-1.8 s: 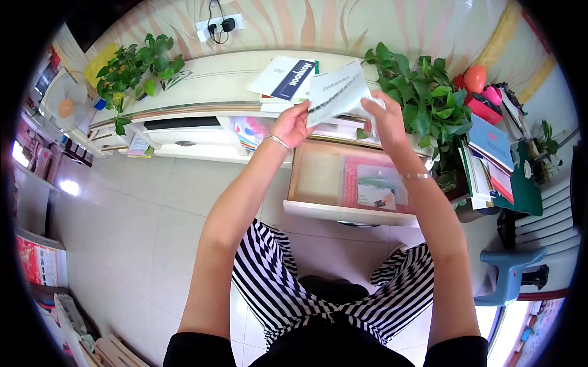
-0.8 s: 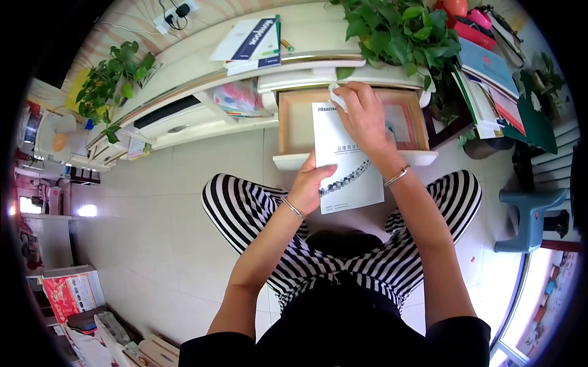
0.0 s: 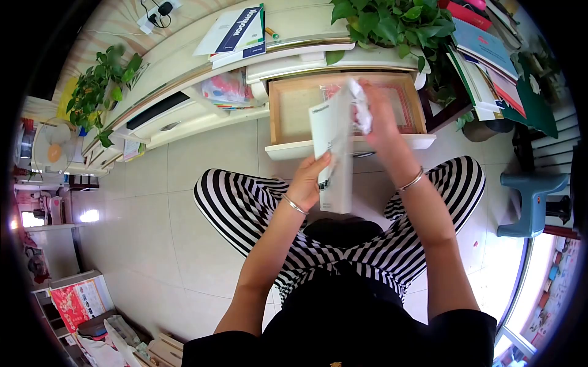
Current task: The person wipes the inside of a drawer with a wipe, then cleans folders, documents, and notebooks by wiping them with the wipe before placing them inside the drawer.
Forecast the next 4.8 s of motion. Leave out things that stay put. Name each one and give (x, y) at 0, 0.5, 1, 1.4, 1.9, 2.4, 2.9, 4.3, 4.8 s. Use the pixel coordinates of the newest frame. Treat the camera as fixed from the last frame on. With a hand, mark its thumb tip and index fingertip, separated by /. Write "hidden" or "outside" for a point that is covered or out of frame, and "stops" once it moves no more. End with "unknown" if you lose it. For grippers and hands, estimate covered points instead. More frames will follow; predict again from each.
white Hisense manual: (333, 147) (309, 132) (302, 114) (298, 111) (288, 112) stops
crumpled white wipe: (361, 108) (355, 142) (335, 123) (319, 108) (300, 92) (278, 41) (335, 116) (270, 98) (241, 58)
small gold and green battery: (272, 33) (272, 33) (272, 33) (272, 33) (272, 33) (270, 33) (320, 105) hidden hidden
left hand: (328, 152)/(336, 151) (294, 127)/(294, 128) (283, 122)/(282, 109) (292, 132)/(292, 126) (291, 109)/(290, 109) (255, 57)/(255, 49) (312, 106)/(315, 102) (259, 87)/(263, 84) (197, 52)/(190, 48)
right hand: (363, 83)/(354, 92) (347, 117)/(336, 128) (318, 121)/(326, 119) (317, 129)/(325, 126) (295, 87)/(305, 86) (271, 38)/(284, 34) (321, 108)/(323, 106) (261, 90)/(264, 88) (231, 46)/(240, 50)

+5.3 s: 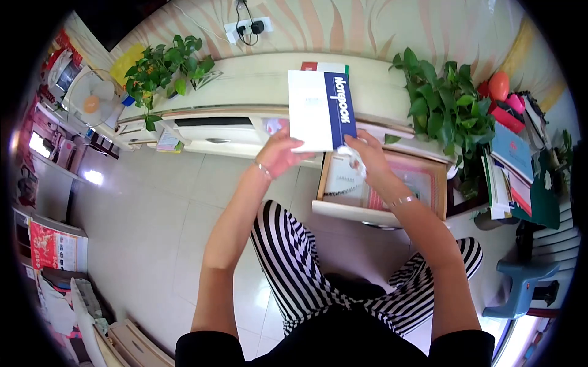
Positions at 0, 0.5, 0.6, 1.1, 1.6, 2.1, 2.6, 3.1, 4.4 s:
crumpled white wipe: (355, 161) (369, 170) (372, 171) (386, 180) (378, 189) (399, 189) (394, 213) (388, 234) hidden
blue and white notebook: (321, 111) (380, 218) (383, 233) (379, 240) (375, 232) (348, 216) (355, 220) (362, 213) (348, 180)
left hand: (301, 140)/(308, 123) (362, 243)/(373, 215) (365, 254)/(378, 226) (359, 263)/(372, 230) (358, 256)/(366, 222) (353, 229)/(376, 228) (358, 232)/(374, 242) (340, 208)/(345, 214) (338, 203)/(341, 185)
right hand: (346, 140)/(345, 139) (374, 226)/(374, 221) (366, 210)/(367, 205) (380, 194)/(382, 189) (373, 200)/(375, 194) (407, 169)/(405, 168) (350, 211)/(351, 208) (384, 205)/(374, 205) (356, 197)/(365, 196)

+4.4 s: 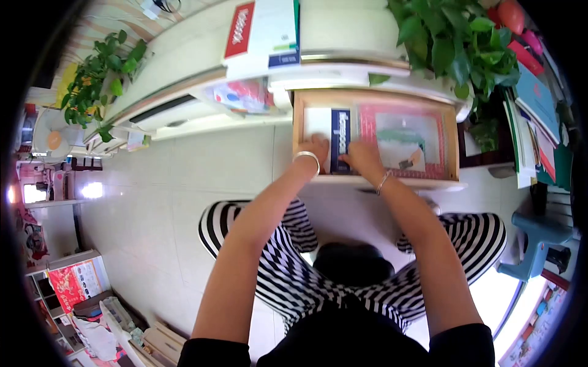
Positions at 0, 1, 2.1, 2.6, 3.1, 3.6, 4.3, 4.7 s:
crumpled white wipe: hidden (293, 41) (307, 56) (354, 86) (442, 260) (460, 205) (412, 174) (442, 148)
red and white notebook: (260, 28) (255, 23) (273, 29) (302, 41) (421, 179) (433, 192) (421, 205) (419, 201)
left hand: (321, 169)/(322, 144) (227, 52)/(222, 45) (243, 45)/(238, 44) (234, 41)/(230, 34) (371, 149)/(385, 153) (417, 205)/(432, 181) (399, 219)/(416, 195) (404, 215)/(416, 190)
right hand: (341, 159)/(353, 155) (284, 45)/(296, 33) (320, 46)/(326, 50) (355, 58)/(346, 62) (446, 232)/(445, 229) (474, 182)/(469, 177) (416, 190)/(417, 176) (441, 159)/(443, 145)

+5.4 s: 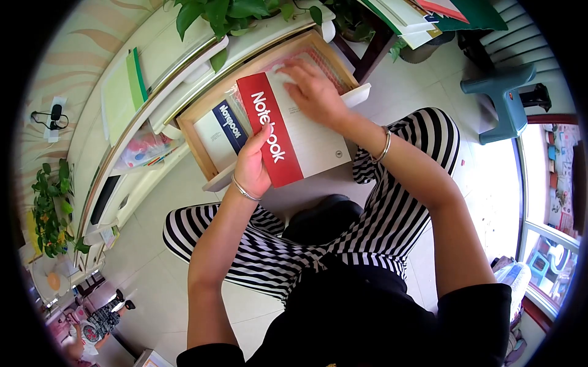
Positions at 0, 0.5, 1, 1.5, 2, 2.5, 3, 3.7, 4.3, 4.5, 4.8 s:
crumpled white wipe: (283, 78) (282, 99) (260, 118) (233, 143) (255, 107) (276, 77) (309, 46) (297, 56) (287, 66) (306, 63) (304, 111)
red and white notebook: (293, 127) (246, 116) (272, 113) (259, 121) (271, 134) (263, 139) (264, 135) (238, 122) (243, 129) (225, 125) (252, 132)
left hand: (265, 123)/(274, 115) (232, 117)/(243, 107) (250, 115)/(257, 108) (277, 128)/(292, 133) (288, 140)/(304, 153) (283, 139)/(302, 152) (283, 146)/(302, 156) (261, 124)/(270, 126) (274, 136)/(278, 145) (256, 133)/(274, 130) (230, 130)/(238, 133)
right hand: (291, 88)/(280, 73) (288, 108)/(281, 94) (291, 95)/(283, 86) (260, 151)/(243, 148) (265, 114)/(247, 108) (283, 85)/(272, 72) (310, 46)/(303, 37) (263, 169)/(243, 160) (298, 73)/(284, 64) (306, 65)/(300, 58) (284, 87)/(280, 105)

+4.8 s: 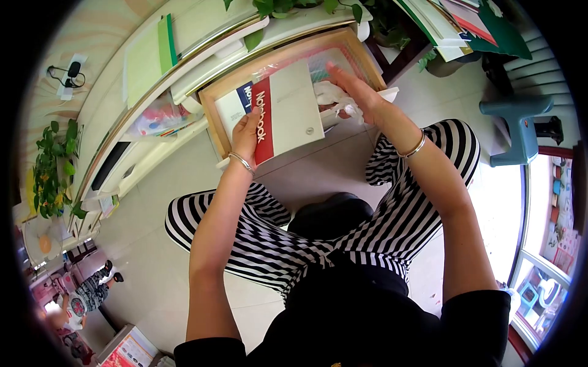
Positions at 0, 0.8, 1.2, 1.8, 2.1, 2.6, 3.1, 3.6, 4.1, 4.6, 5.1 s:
crumpled white wipe: (338, 101) hidden hidden hidden (222, 81) (179, 77) (251, 104) (361, 162) (288, 148) hidden hidden
red and white notebook: (286, 111) (245, 117) (248, 114) (242, 113) (236, 115) stops
light green notebook: (151, 58) (151, 58) (151, 58) (151, 58) (151, 58) (145, 57) (157, 46) (278, 109) (336, 141) (329, 144) (301, 121)
left hand: (256, 109)/(264, 114) (234, 132)/(227, 124) (245, 139)/(240, 117) (246, 133)/(240, 117) (186, 87)/(181, 81) (150, 100)/(136, 97) (107, 119)/(116, 98) (259, 115)/(270, 102) (316, 147)/(320, 128) (311, 160)/(320, 135) (289, 129)/(297, 114)
right hand: (322, 73)/(314, 91) (272, 111)/(277, 109) (273, 116)/(275, 115) (251, 104)/(263, 106) (212, 66)/(214, 61) (176, 58)/(185, 59) (217, 62)/(213, 57) (347, 136)/(342, 131) (301, 149)/(300, 139) (312, 78)/(312, 68) (307, 83)/(309, 63)

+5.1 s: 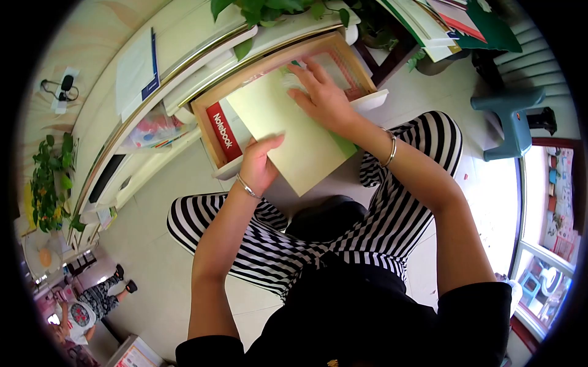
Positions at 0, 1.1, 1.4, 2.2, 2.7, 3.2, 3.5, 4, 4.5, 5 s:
crumpled white wipe: hidden hidden (349, 88) (368, 92) (356, 135) (341, 123) (336, 132) (353, 112) (286, 119) (320, 92)
light green notebook: (291, 128) (291, 110) (303, 109) (319, 128) (290, 107) (267, 130) (277, 139) (310, 138) (337, 146) (315, 131)
left hand: (280, 137)/(287, 122) (259, 108)/(279, 99) (266, 103)/(289, 96) (297, 128)/(304, 120) (269, 109)/(274, 101) (272, 118)/(300, 118) (301, 126)/(333, 145) (289, 142)/(301, 131) (318, 162)/(324, 137) (302, 141)/(308, 125)
right hand: (295, 92)/(297, 72) (318, 130)/(304, 119) (355, 87)/(344, 81) (367, 60)/(356, 70) (327, 96)/(327, 108) (328, 96)/(318, 108) (316, 106)/(311, 114) (339, 80)/(335, 87) (297, 123)/(291, 115) (326, 99)/(321, 89)

